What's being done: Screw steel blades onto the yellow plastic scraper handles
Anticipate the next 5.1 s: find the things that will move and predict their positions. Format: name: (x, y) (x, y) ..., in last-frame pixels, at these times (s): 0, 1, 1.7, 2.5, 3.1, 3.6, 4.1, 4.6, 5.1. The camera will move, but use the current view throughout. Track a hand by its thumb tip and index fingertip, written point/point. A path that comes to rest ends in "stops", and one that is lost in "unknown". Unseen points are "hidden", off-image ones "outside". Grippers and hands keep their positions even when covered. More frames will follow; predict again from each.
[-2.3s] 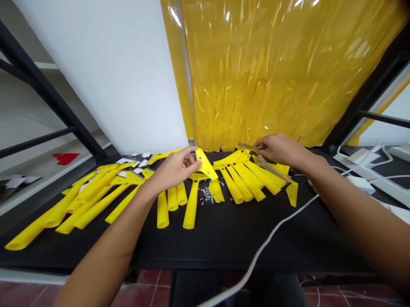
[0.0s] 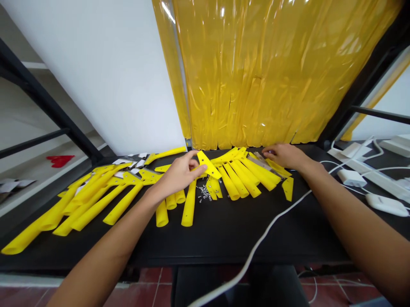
yellow plastic scraper handle: (199, 168) (187, 167) (195, 166) (185, 157) (194, 166) (192, 155) (200, 188) (199, 191) (196, 194)
steel scraper blade: hidden hidden hidden hidden (258, 161) (261, 159) (222, 157) (217, 165) (215, 167)
small purple screwdriver: hidden hidden hidden hidden (268, 158) (272, 156) (249, 157) (242, 167) (239, 170)
left hand: (204, 167)/(203, 158) (195, 172)/(190, 169) (200, 171)/(196, 165) (196, 160)/(193, 157) (206, 170)/(195, 169) (203, 155)/(194, 164) (220, 168)/(218, 170) (221, 167)/(219, 175) (222, 168)/(216, 182)
right hand: (262, 153)/(260, 154) (249, 148)/(244, 148) (220, 193)/(223, 197) (253, 154)/(255, 156) (263, 164)/(266, 162) (267, 161)/(269, 161) (234, 163)/(233, 161) (224, 171)/(226, 172) (222, 174)/(223, 178)

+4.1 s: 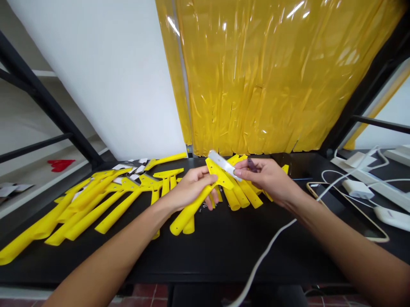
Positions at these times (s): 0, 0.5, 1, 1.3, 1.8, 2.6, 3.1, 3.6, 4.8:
yellow plastic scraper handle: (201, 197) (200, 200) (196, 204) (194, 203) (192, 202) (177, 190) (178, 190) (182, 195) (190, 199)
steel scraper blade: (224, 165) (219, 173) (217, 176) (215, 174) (213, 173) (196, 162) (197, 162) (202, 164) (203, 167)
yellow plastic clamp plate: hidden hidden hidden hidden (217, 195) (214, 191) (215, 181) (218, 164) (209, 171)
small purple screwdriver: (252, 165) (245, 176) (242, 179) (241, 181) (243, 181) hidden hidden (232, 155) (223, 169)
left hand: (222, 176)/(220, 178) (223, 175)/(221, 183) (224, 176)/(218, 191) (221, 175)/(218, 189) (218, 173)/(216, 187) (201, 161)/(199, 173) (201, 162)/(196, 172) (210, 166)/(206, 178) (204, 167)/(208, 175)
right hand: (236, 172)/(235, 169) (226, 179)/(228, 181) (224, 183)/(225, 187) (226, 188)/(225, 191) (227, 185)/(224, 187) (219, 202)/(219, 192) (219, 182)/(217, 185) (219, 156)/(215, 147) (210, 172)/(208, 165)

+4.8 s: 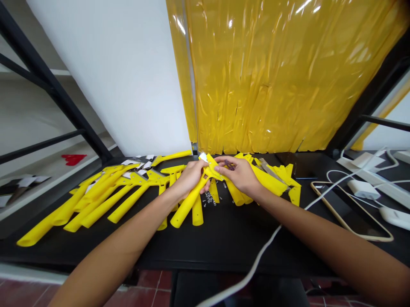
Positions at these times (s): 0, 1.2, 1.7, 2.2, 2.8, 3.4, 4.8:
yellow plastic scraper handle: (195, 193) (192, 191) (193, 191) (196, 192) (189, 187) (189, 187) (198, 198)
steel scraper blade: (209, 163) (214, 165) (215, 165) (217, 165) (206, 159) (208, 162) (222, 175)
yellow plastic clamp plate: (215, 167) (212, 169) (212, 170) (214, 169) (204, 163) (205, 165) (219, 178)
small purple screwdriver: (228, 165) (228, 168) (229, 166) (229, 166) (227, 177) (225, 186) (227, 165)
left hand: (210, 163)/(213, 171) (217, 167)/(218, 172) (217, 169)/(215, 172) (218, 171)/(217, 175) (208, 164)/(205, 167) (209, 166)/(208, 170) (224, 180)/(218, 182)
right hand: (216, 168)/(213, 161) (213, 174)/(214, 166) (216, 170)/(222, 171) (215, 172)/(216, 168) (225, 184)/(223, 185) (227, 185)/(226, 189) (215, 171)/(220, 169)

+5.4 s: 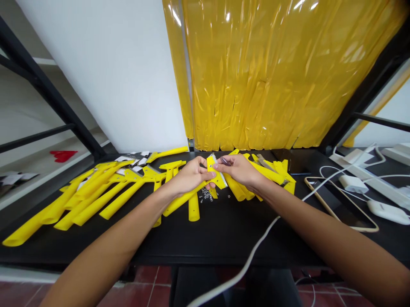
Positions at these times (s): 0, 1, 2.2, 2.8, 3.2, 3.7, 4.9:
yellow plastic scraper handle: (193, 190) (183, 163) (199, 171) (191, 187) (192, 187) (192, 186) (194, 162)
steel scraper blade: (220, 170) (197, 147) (212, 155) (208, 154) (207, 154) (207, 154) (200, 146)
yellow plastic clamp plate: (216, 173) (194, 152) (209, 161) (206, 160) (205, 160) (205, 159) (200, 152)
small purple screwdriver: (226, 162) (223, 186) (226, 165) (236, 155) (234, 157) (234, 159) (232, 160)
left hand: (220, 174)/(211, 167) (200, 159)/(192, 167) (216, 167)/(202, 179) (215, 165)/(217, 171) (214, 165)/(217, 169) (212, 164)/(215, 170) (205, 157)/(205, 167)
right hand: (211, 167)/(215, 168) (220, 192)/(220, 192) (222, 164)/(222, 164) (231, 156)/(229, 155) (235, 159)/(233, 158) (232, 163)/(231, 161) (232, 164)/(234, 162)

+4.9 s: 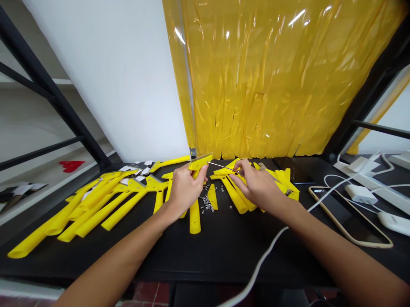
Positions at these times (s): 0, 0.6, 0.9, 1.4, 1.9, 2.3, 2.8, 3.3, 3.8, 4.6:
yellow plastic scraper handle: (195, 172) (195, 171) (194, 173) (193, 172) (191, 172) (190, 171) (192, 173) (185, 171) (182, 183) (181, 190)
small purple screwdriver: (233, 170) (233, 170) (233, 170) (231, 172) (231, 170) (230, 171) (228, 175) (232, 178) (227, 183) (218, 189)
left hand: (207, 167)/(207, 176) (206, 167)/(208, 167) (204, 167)/(207, 156) (204, 167)/(207, 159) (203, 166)/(205, 155) (203, 167)/(205, 156) (202, 170)/(207, 157) (203, 165)/(203, 155) (204, 161)/(198, 178) (204, 168)/(203, 170)
right hand: (233, 173)/(236, 171) (232, 173)/(234, 172) (230, 174)/(231, 173) (230, 174)/(230, 175) (232, 172)/(231, 173) (230, 175)/(230, 183) (229, 177)/(229, 189) (236, 178)/(242, 191) (222, 186)/(222, 188) (219, 190)/(217, 192)

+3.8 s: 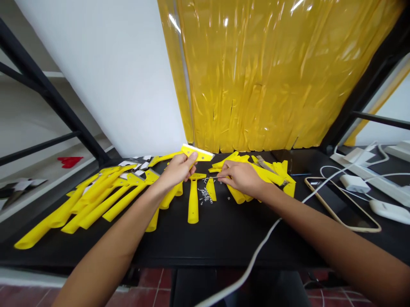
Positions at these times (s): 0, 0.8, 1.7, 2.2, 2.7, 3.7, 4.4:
yellow plastic scraper handle: (180, 177) (179, 183) (202, 173) (205, 176) (215, 178) (184, 179) (199, 184)
steel scraper blade: (199, 150) (202, 156) (222, 161) (225, 164) (234, 174) (205, 151) (217, 156)
yellow plastic clamp plate: (197, 155) (200, 161) (217, 164) (220, 168) (229, 177) (201, 154) (213, 162)
small purple screwdriver: (224, 176) (216, 182) (228, 174) (233, 169) (239, 161) (228, 195) (236, 164)
left hand: (201, 154)/(196, 171) (202, 161)/(200, 164) (217, 173)/(215, 174) (219, 176)/(217, 177) (215, 181)/(224, 167) (206, 165)/(201, 170) (221, 174)/(219, 178)
right hand: (219, 179)/(220, 181) (217, 183)/(215, 185) (224, 169)/(220, 169) (221, 169)/(224, 163) (224, 161)/(229, 171) (231, 197)/(232, 198) (221, 169)/(222, 171)

